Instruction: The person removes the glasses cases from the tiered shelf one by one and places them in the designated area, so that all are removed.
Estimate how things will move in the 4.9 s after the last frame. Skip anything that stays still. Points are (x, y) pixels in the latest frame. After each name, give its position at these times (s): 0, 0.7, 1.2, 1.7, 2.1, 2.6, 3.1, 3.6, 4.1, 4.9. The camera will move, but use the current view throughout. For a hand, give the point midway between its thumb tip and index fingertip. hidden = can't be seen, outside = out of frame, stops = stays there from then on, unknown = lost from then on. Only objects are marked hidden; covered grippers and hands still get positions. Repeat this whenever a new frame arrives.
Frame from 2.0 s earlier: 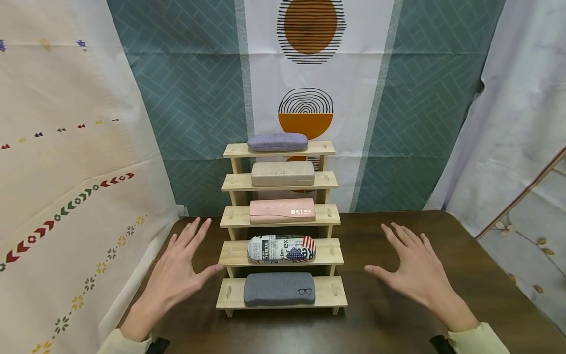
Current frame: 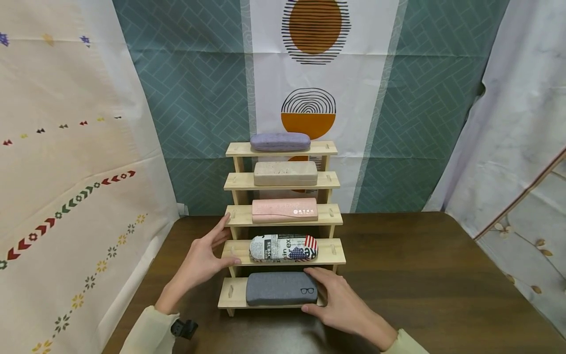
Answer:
gray glasses case: (282, 288) (282, 288) (282, 289) (284, 290) (284, 289) (284, 289) (285, 290) (290, 293) (302, 293) (347, 275)
right hand: (301, 288) (294, 286) (293, 287) (294, 287) (294, 287) (294, 288) (293, 287) (298, 289) (311, 289) (360, 272)

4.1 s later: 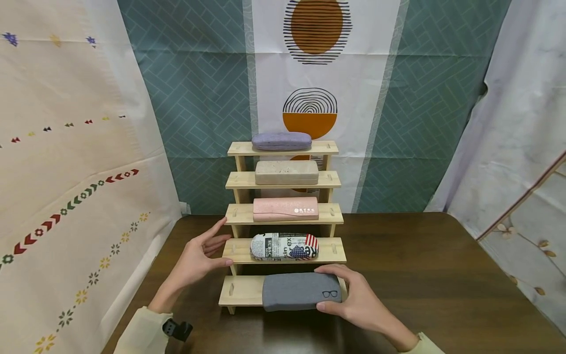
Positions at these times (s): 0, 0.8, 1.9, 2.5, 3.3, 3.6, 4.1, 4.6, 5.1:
gray glasses case: (302, 291) (347, 273) (393, 248) (394, 243) (388, 239) (386, 237) (384, 235) stops
right hand: (311, 288) (360, 270) (405, 246) (404, 241) (397, 235) (395, 233) stops

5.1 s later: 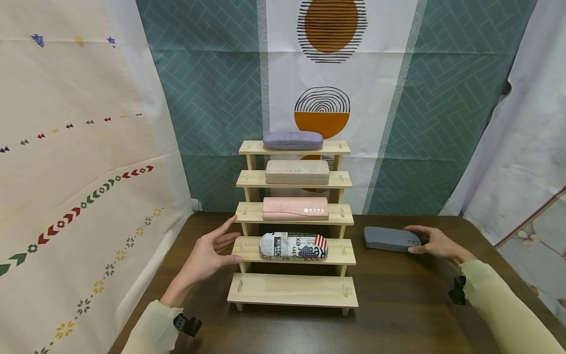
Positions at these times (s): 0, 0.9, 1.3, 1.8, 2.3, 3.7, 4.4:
right hand: (405, 239) (403, 235) (401, 234) (407, 233) (406, 241) (325, 250) (308, 248)

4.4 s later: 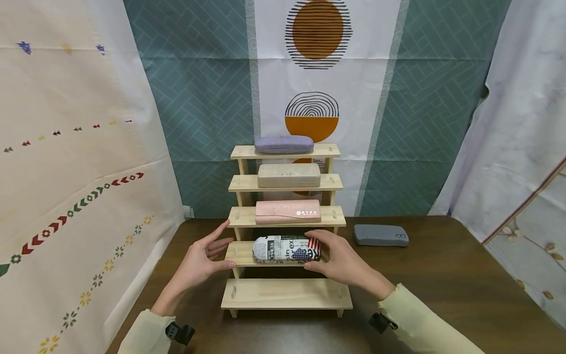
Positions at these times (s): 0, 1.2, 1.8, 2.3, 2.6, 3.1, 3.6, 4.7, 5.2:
newspaper and flag print glasses case: (287, 250) (288, 250) (288, 250) (289, 250) (290, 251) (290, 251) (293, 253) (343, 252) (376, 249)
right hand: (302, 250) (297, 249) (296, 250) (298, 251) (298, 252) (299, 251) (301, 253) (353, 252) (387, 249)

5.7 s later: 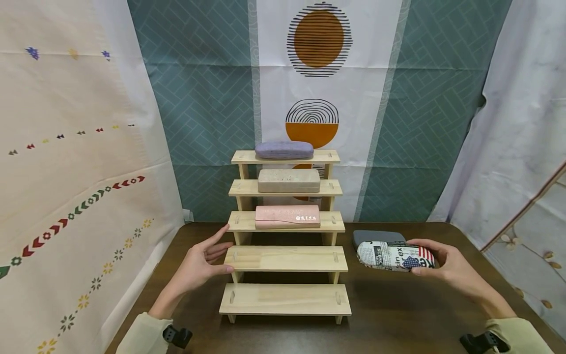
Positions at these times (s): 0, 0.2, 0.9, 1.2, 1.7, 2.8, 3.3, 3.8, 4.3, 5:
right hand: (407, 256) (411, 258) (409, 260) (405, 259) (401, 257) stops

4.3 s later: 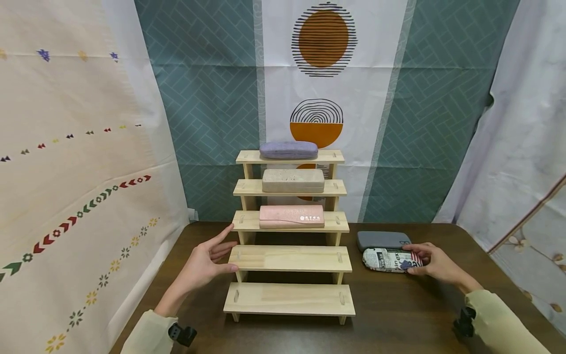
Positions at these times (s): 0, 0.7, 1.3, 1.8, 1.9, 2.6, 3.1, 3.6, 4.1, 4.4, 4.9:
right hand: (403, 260) (404, 260) (404, 257) (375, 244) (371, 242) (321, 218) (310, 215) (309, 216) (310, 218) stops

